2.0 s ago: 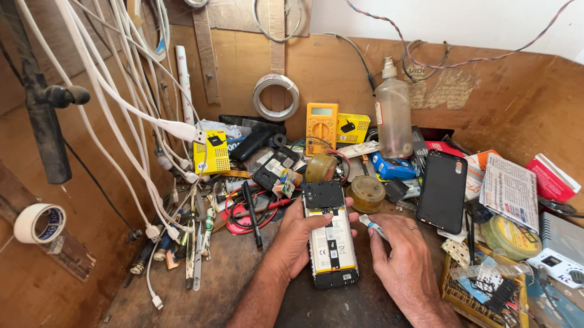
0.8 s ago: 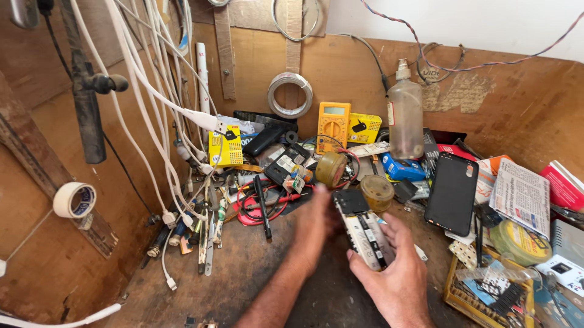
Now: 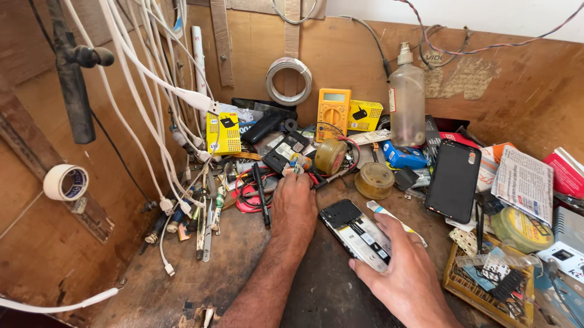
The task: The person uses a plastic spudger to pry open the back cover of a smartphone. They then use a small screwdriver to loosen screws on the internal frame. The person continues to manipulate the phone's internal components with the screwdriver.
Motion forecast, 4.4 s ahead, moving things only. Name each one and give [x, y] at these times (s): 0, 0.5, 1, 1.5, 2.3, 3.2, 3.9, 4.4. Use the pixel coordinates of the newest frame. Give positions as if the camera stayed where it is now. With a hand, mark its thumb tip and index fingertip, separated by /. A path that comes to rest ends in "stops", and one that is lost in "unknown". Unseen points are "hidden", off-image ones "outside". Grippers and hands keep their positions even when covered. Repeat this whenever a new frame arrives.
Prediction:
opened smartphone with exposed battery: [361, 240] [343, 234] [346, 231] [340, 230] [339, 229] [346, 240] [342, 236] [354, 242]
small yellow screwdriver with black cap: hidden hidden hidden hidden hidden [347, 185] [388, 191] [383, 201]
left hand: [313, 191]/[307, 185] [317, 186]/[311, 186] [317, 187]/[313, 179] [241, 190]/[242, 173] [196, 221]/[185, 194] [347, 173]/[337, 163] [316, 241]/[309, 236] [336, 203]/[339, 184]
right hand: [353, 262]/[381, 212] [331, 253]/[358, 212] [333, 243]/[359, 214] [336, 242]/[355, 218] [340, 241]/[357, 222] [349, 194]/[344, 188] [375, 189]/[365, 186] [370, 197]/[368, 196]

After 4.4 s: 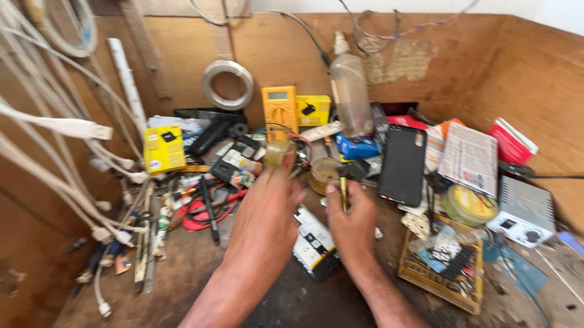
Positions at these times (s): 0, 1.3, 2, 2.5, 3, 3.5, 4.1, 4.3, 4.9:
opened smartphone with exposed battery: [311, 241] [296, 238] [297, 247] [292, 237] [297, 234] [298, 239] stops
small yellow screwdriver with black cap: [344, 193] [325, 210] [322, 214] [352, 183] [341, 176] [324, 179] [320, 181] [315, 182] [313, 185]
left hand: [289, 204]/[289, 185] [286, 218]/[258, 204] [292, 222]/[267, 205] [282, 199]/[285, 195] [285, 198]/[287, 191] [288, 205]/[286, 193] [289, 205]/[287, 192] [289, 204]/[287, 191] [291, 203]/[292, 190]
right hand: [330, 190]/[329, 190] [310, 207]/[323, 215] [308, 214]/[321, 223] [340, 189]/[338, 182] [337, 175]/[345, 166] [318, 181]/[340, 145] [312, 185]/[331, 149] [306, 188]/[321, 153] [307, 191]/[316, 152]

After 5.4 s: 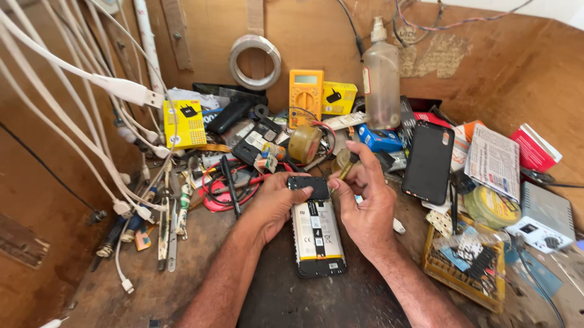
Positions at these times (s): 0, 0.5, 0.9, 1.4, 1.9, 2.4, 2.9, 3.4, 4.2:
small yellow screwdriver with black cap: [343, 174] [348, 172] [348, 172] [348, 174] [349, 171] [349, 171] [353, 171] [358, 167] [360, 176]
left hand: [310, 190]/[310, 178] [310, 201]/[316, 184] [312, 209]/[310, 178] [309, 209]/[308, 179] [310, 210]/[310, 179] [311, 209]/[310, 179] [311, 209]/[310, 178] stops
right hand: [332, 180]/[352, 141] [344, 174]/[361, 139] [347, 173]/[359, 141] [344, 170]/[358, 140] [350, 169]/[364, 138] [345, 167]/[361, 137] [354, 168]/[368, 136] [362, 167]/[374, 135] [351, 181]/[362, 153]

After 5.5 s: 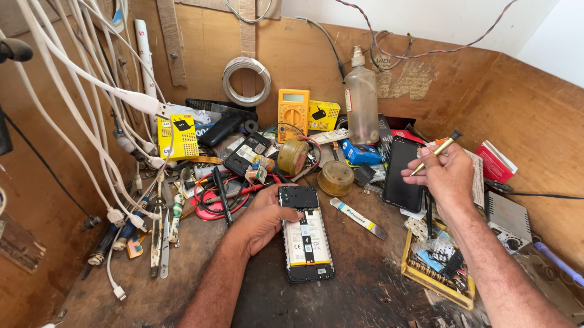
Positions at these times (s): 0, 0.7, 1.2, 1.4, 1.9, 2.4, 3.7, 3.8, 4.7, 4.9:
small yellow screwdriver with black cap: [436, 152] [403, 153] [328, 170] [319, 172] [304, 176] [313, 182] [299, 185] stops
left hand: [299, 216]/[300, 189] [301, 217]/[302, 193] [302, 218]/[303, 193] [304, 220]/[305, 193] [304, 219]/[308, 191] [302, 228]/[311, 190] [301, 226]/[308, 193] stops
right hand: [425, 150]/[424, 151] [394, 152]/[392, 147] [321, 171]/[344, 139] [311, 175]/[335, 142] [298, 182]/[316, 146] [304, 190]/[323, 153] [292, 193]/[301, 155] [294, 194]/[305, 154] [292, 196]/[301, 156] [288, 195]/[300, 154]

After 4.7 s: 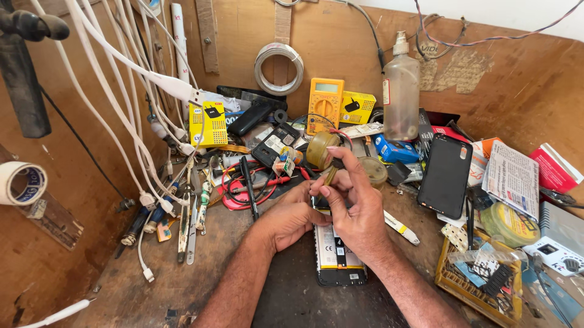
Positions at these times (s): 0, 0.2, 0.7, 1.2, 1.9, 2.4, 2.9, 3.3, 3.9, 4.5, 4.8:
opened smartphone with exposed battery: [338, 234] [337, 232] [337, 234] [339, 236] [339, 235] [340, 230] [343, 229] [345, 230] [347, 233] [351, 231] [347, 227]
small yellow screwdriver with black cap: [328, 179] [329, 177] [329, 180] [328, 179] [324, 179] [324, 180] hidden hidden hidden hidden [338, 169]
left hand: [327, 219]/[332, 185] [325, 219]/[330, 182] [325, 219]/[329, 184] [324, 219]/[330, 186] [324, 219]/[331, 185] [328, 216]/[335, 183] [334, 215]/[335, 187] stops
right hand: [322, 189]/[333, 148] [317, 188]/[333, 146] [321, 192]/[336, 150] [315, 188]/[326, 151] [314, 189]/[325, 154] [319, 188]/[324, 156] [329, 189]/[337, 179] [334, 194]/[333, 189] [337, 192]/[337, 188] [332, 192]/[325, 186] [321, 176]/[332, 142]

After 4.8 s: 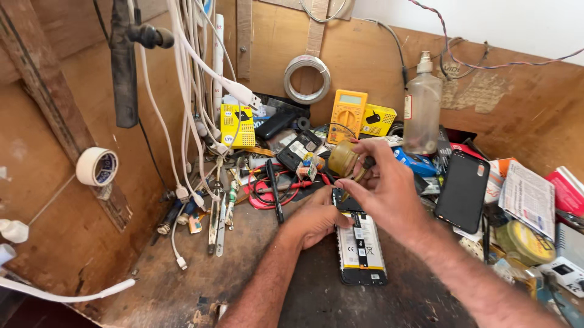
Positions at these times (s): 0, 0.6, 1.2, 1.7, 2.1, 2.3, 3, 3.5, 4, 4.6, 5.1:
small yellow screwdriver with black cap: [358, 179] [345, 183] [348, 180] [349, 186] [350, 187] [350, 182] [351, 183] [351, 186] [351, 185] [363, 178] [354, 198]
left hand: [350, 222]/[352, 192] [342, 225]/[343, 189] stops
right hand: [340, 184]/[353, 152] [335, 193]/[347, 157] [340, 185]/[353, 158] [345, 183]/[355, 159] [349, 181]/[355, 167] [346, 181]/[356, 161] [350, 182]/[359, 162] [347, 181]/[358, 153] [351, 184]/[360, 151] [360, 180]/[386, 146] [337, 202]/[342, 194]

